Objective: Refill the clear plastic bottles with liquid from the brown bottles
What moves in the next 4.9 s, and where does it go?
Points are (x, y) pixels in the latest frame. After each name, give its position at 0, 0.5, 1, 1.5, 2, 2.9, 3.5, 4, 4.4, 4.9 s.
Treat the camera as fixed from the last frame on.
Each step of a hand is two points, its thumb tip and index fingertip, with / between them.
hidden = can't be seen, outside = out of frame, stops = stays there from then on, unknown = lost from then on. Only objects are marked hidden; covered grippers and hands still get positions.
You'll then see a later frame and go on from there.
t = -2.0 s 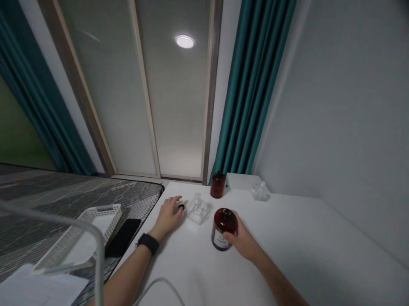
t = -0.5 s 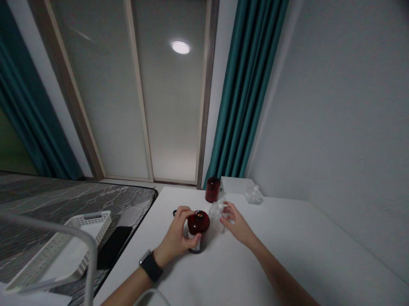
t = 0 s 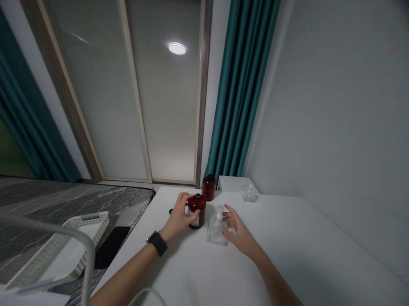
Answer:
clear square plastic bottle: (218, 229) (212, 235) (210, 239) (211, 240) (216, 239) stops
clear pump top with tube: (219, 213) (212, 222) (211, 226) (211, 226) (217, 225) (218, 223) (217, 224) (217, 224) (218, 222) (220, 218)
left hand: (197, 210)/(196, 198) (200, 223)/(204, 218) (213, 233)/(215, 231) (215, 231)/(209, 232) (214, 244)/(216, 225) stops
right hand: (221, 229)/(224, 206) (218, 239)/(218, 210) (215, 249)/(214, 214) (214, 250)/(214, 214) (217, 233)/(217, 213) (222, 234)/(220, 209) (215, 234)/(219, 209) (225, 235)/(221, 208) (216, 232)/(220, 208) (217, 227)/(221, 205)

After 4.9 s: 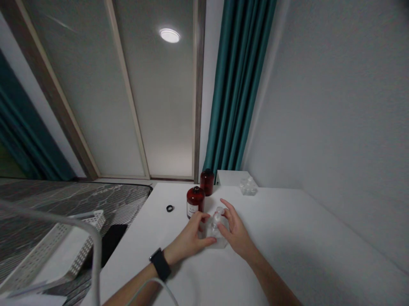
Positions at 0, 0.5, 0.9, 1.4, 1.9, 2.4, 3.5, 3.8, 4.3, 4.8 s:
brown bottle with white label: (195, 202) (195, 202) (195, 202) (195, 202) (195, 202) (195, 202) (195, 202) (196, 202) (194, 211) (197, 210)
clear square plastic bottle: (215, 233) (216, 233) (217, 232) (217, 231) (217, 232) (218, 232) (215, 233) (215, 233) (222, 220) (214, 236)
clear pump top with tube: (219, 214) (231, 206) (231, 207) (235, 206) (233, 207) (241, 208) (236, 211) stops
left hand: (213, 240)/(212, 220) (213, 240)/(211, 219) (212, 239)/(212, 219) (212, 237)/(212, 218) (211, 236)/(212, 218) (211, 236)/(212, 219) (194, 206)/(185, 192) (205, 203)/(188, 185) (201, 211)/(193, 195) (201, 213)/(192, 192)
right hand: (216, 224)/(220, 201) (229, 207)/(234, 192) (230, 207)/(233, 195) (236, 204)/(236, 195) (231, 206)/(235, 194) (240, 208)/(241, 194) (212, 243)/(213, 210) (213, 249)/(213, 217) (216, 230)/(224, 206) (212, 251)/(212, 212)

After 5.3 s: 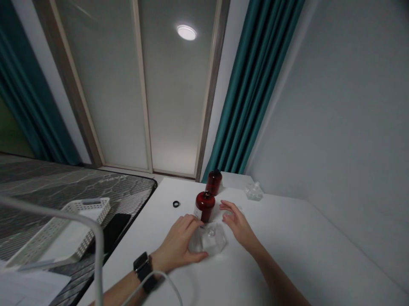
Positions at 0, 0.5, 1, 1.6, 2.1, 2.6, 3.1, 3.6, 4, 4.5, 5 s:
brown bottle with white label: (204, 207) (206, 207) (227, 217) (229, 227) (228, 231) (232, 226) (240, 224) (234, 229) (232, 234) (232, 233) (230, 230)
clear square plastic bottle: (210, 241) (208, 240) (204, 233) (203, 230) (204, 229) (205, 229) (208, 224) (210, 231) (209, 230) (210, 235) (210, 235)
left hand: (203, 251)/(204, 227) (198, 251)/(204, 230) (195, 241)/(201, 222) (195, 237)/(201, 218) (197, 239)/(200, 217) (205, 241)/(204, 216) (207, 229)/(205, 204) (209, 241)/(208, 215) (209, 244)/(210, 215) (210, 250)/(210, 219) (211, 250)/(211, 220)
right hand: (223, 214)/(221, 202) (203, 211)/(207, 189) (230, 223)/(235, 202) (227, 229)/(234, 211) (221, 236)/(233, 208) (237, 213)/(240, 204) (233, 224)/(241, 201) (228, 240)/(227, 212) (231, 247)/(223, 218) (231, 248)/(221, 219) (230, 244)/(220, 220)

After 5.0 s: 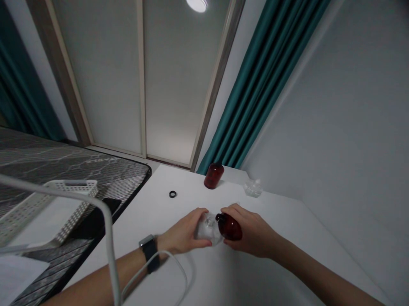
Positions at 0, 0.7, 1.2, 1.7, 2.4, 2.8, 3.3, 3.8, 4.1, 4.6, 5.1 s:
right hand: (230, 241)/(220, 216) (231, 238)/(221, 218) (232, 235)/(220, 216) stops

